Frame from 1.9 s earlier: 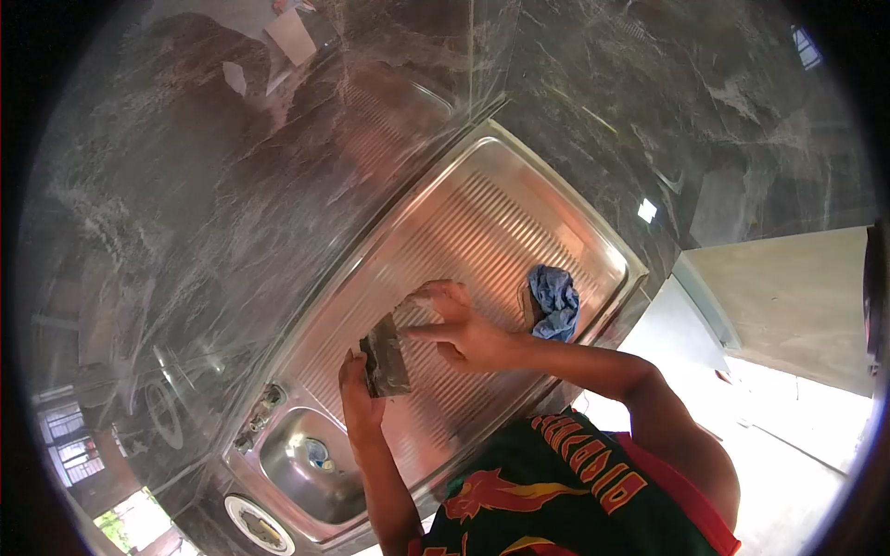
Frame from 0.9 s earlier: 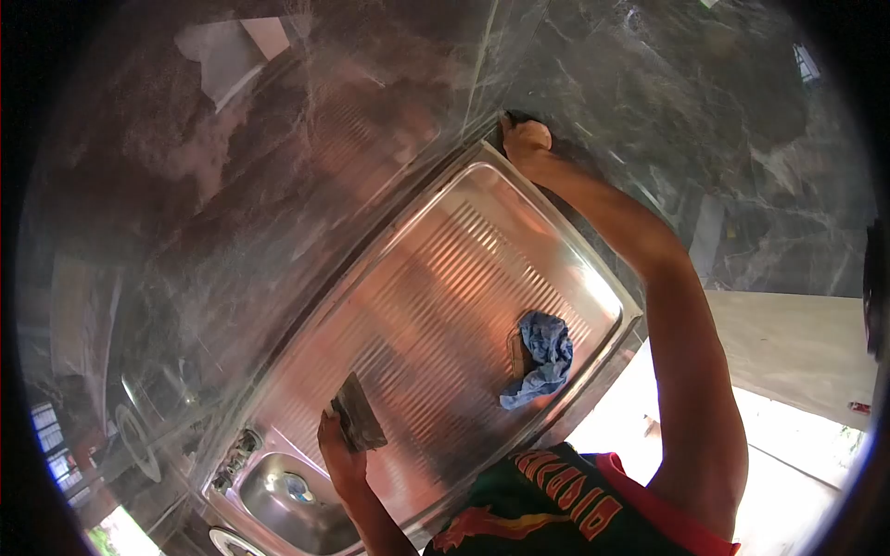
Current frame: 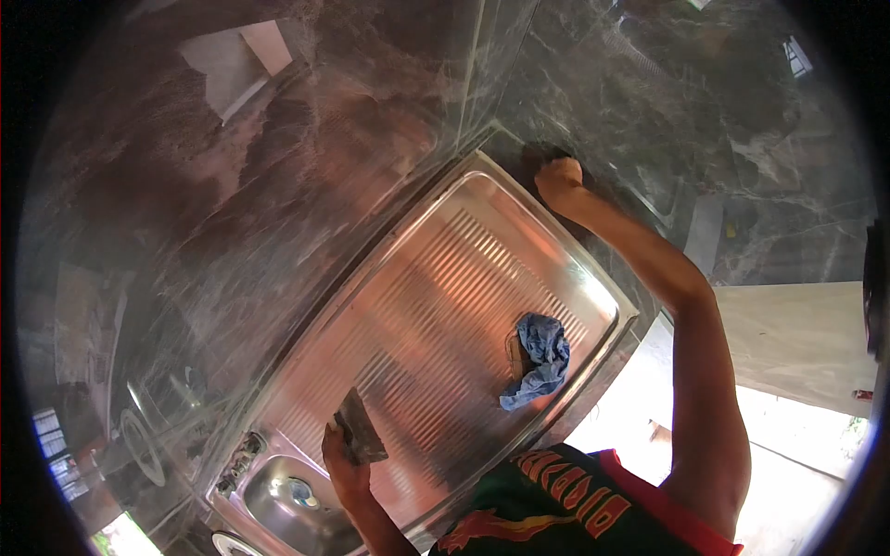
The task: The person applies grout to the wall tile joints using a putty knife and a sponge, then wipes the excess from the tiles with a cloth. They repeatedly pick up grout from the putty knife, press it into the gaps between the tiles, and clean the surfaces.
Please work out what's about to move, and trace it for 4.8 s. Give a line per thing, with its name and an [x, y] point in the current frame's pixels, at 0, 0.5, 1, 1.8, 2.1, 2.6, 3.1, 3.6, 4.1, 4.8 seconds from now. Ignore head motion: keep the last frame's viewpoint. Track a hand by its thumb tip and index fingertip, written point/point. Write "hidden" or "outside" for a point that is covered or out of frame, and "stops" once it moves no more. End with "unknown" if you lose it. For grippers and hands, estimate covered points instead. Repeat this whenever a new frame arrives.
wide putty knife: [359, 428] [425, 382] [432, 405] [384, 396] [377, 405] [391, 419] [359, 431] [379, 441] [483, 432] [451, 426]
left hand: [348, 432]/[344, 419] [389, 381]/[395, 365] [404, 400]/[399, 370] [360, 394]/[363, 376] [353, 404]/[357, 392] [367, 418]/[373, 402] [350, 438]/[346, 424] [373, 449]/[363, 436] [456, 432]/[468, 414] [419, 431]/[412, 410]
right hand: [548, 186]/[537, 167] [490, 400]/[457, 399] [502, 411]/[469, 414] [514, 178]/[512, 155] [514, 167]/[504, 145] [571, 221]/[563, 199] [505, 164]/[503, 156] [581, 225]/[582, 222] [540, 463]/[514, 442] [520, 466]/[489, 454]

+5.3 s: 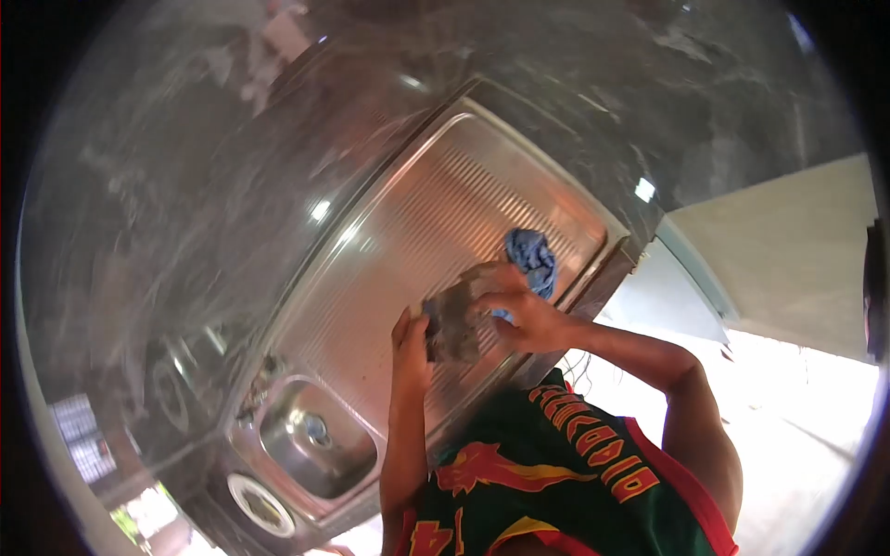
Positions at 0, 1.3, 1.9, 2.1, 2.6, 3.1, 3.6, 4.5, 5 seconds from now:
wide putty knife: [451, 325] [412, 340] [425, 346] [407, 353] [398, 345] [417, 358] [536, 339] [536, 332] [536, 324]
left hand: [424, 326]/[413, 309] [410, 350]/[396, 338] [422, 355]/[411, 342] [398, 356]/[394, 343] [382, 346]/[385, 335] [405, 362]/[401, 354] [517, 330]/[525, 318] [519, 313]/[526, 305] [514, 310]/[526, 302]
right hand: [506, 318]/[477, 297] [627, 193]/[621, 174] [573, 153]/[566, 140] [522, 113]/[511, 94] [517, 111]/[518, 108] [640, 204]/[641, 200] [593, 353]/[582, 307] [586, 353]/[569, 331] [611, 337]/[591, 326]

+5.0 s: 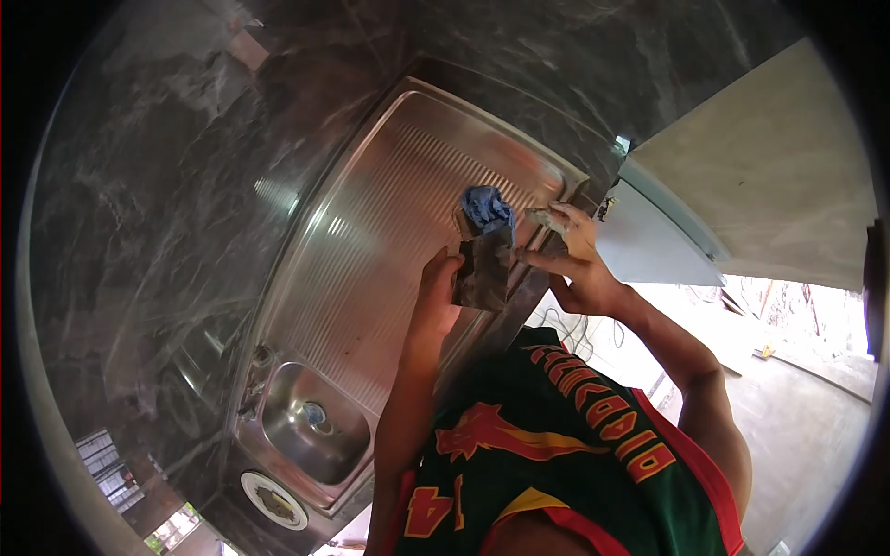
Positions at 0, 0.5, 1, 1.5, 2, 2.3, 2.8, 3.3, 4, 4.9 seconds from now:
wide putty knife: [481, 270] [487, 278] [483, 282] [456, 290] [465, 295] [464, 298] [463, 297] [476, 298] [469, 310] [418, 308]
left hand: [455, 258]/[467, 249] [463, 258]/[476, 246] [460, 271]/[466, 261] [439, 284]/[449, 276] [441, 284]/[449, 273] [443, 286]/[455, 274] [444, 287]/[457, 277] [455, 290]/[464, 279] [455, 314]/[452, 295] [414, 315]/[405, 302]
right hand: [559, 271]/[527, 258] [547, 270]/[515, 249] [550, 252]/[523, 234] [605, 158]/[596, 140] [604, 158]/[594, 142] [565, 132]/[550, 113] [596, 153]/[601, 152] [618, 213]/[615, 203] [528, 294]/[493, 281] [538, 116]/[523, 95]

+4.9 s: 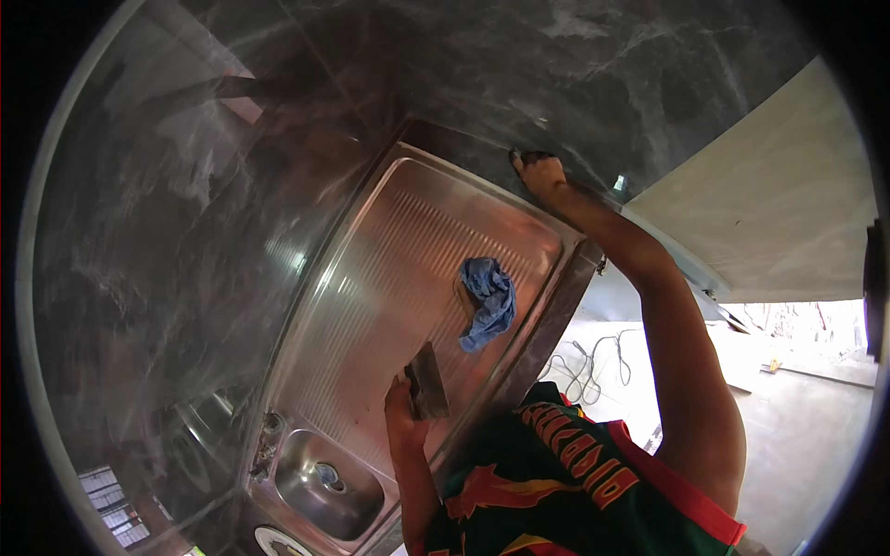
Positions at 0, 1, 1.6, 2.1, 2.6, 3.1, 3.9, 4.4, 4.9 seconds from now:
wide putty knife: [426, 384] [417, 388] [454, 384] [490, 383] [464, 372] [395, 350] [383, 349] [377, 359] [390, 334]
left hand: [423, 391]/[413, 379] [417, 398]/[403, 383] [433, 378]/[440, 363] [468, 372]/[483, 360] [452, 382]/[438, 366] [378, 357]/[384, 344] [366, 351]/[373, 341] [374, 364]/[372, 353] [367, 333]/[375, 318]
right hand: [532, 173]/[516, 152] [540, 176]/[522, 158] [641, 240]/[641, 234] [538, 390]/[503, 368] [491, 355]/[466, 355] [453, 184]/[432, 156] [434, 134]/[434, 125] [475, 153]/[482, 152] [455, 312]/[403, 294]

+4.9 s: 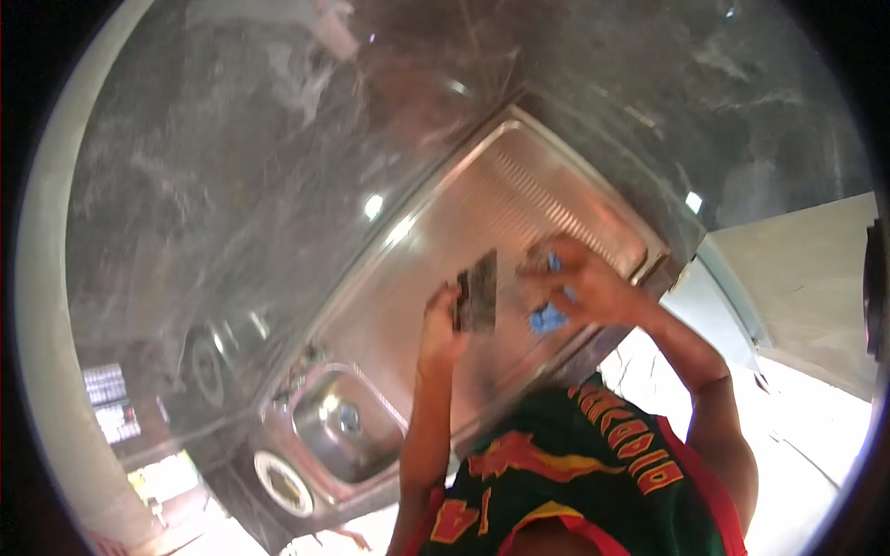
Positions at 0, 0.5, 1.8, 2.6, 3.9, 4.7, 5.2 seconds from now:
wide putty knife: [477, 295] [475, 313] [405, 303] [397, 318] [417, 313] [443, 328] [463, 310]
left hand: [456, 288]/[463, 275] [445, 300]/[446, 287] [389, 300]/[395, 285] [379, 314]/[384, 313] [403, 303]/[408, 305] [422, 323]/[433, 306] [424, 308]/[425, 289]
right hand: [558, 291]/[520, 262] [529, 318]/[493, 307] [510, 151]/[512, 144] [511, 79]/[513, 79] [475, 182]/[451, 143] [497, 343]/[459, 319] [500, 319]/[455, 307]

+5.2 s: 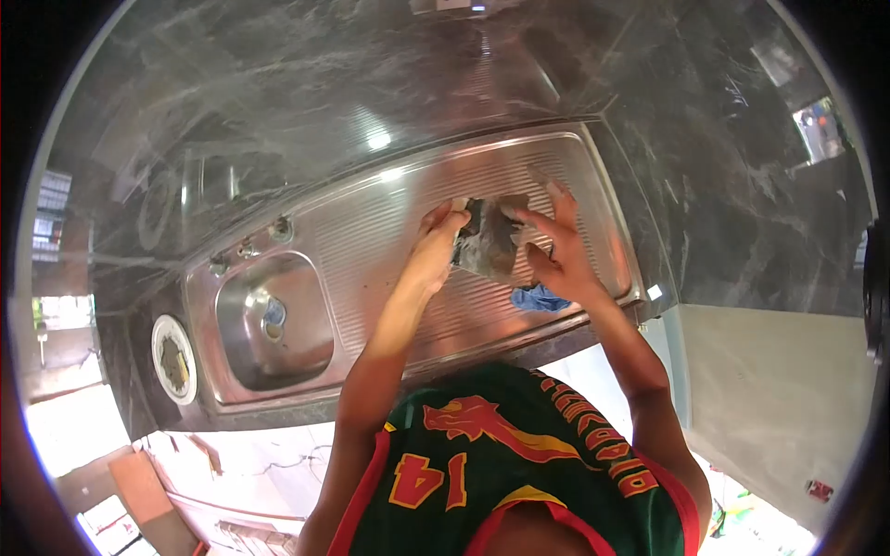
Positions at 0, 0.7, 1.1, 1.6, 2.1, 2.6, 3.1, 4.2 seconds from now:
wide putty knife: [488, 238] [476, 240] [468, 244] [456, 236] [420, 228] [430, 223] [421, 235] [487, 211]
left hand: [463, 214]/[458, 206] [457, 220]/[464, 215] [449, 223]/[460, 215] [436, 221]/[443, 213] [406, 217]/[414, 216] [414, 210]/[421, 211] [410, 230]/[413, 230] [474, 198]/[489, 192]
right hand: [538, 249]/[515, 214] [526, 265]/[501, 264] [527, 260]/[494, 244] [515, 248]/[498, 224] [605, 110]/[608, 112] [621, 83]/[622, 83] [607, 100]/[610, 102] [568, 243]/[546, 198]

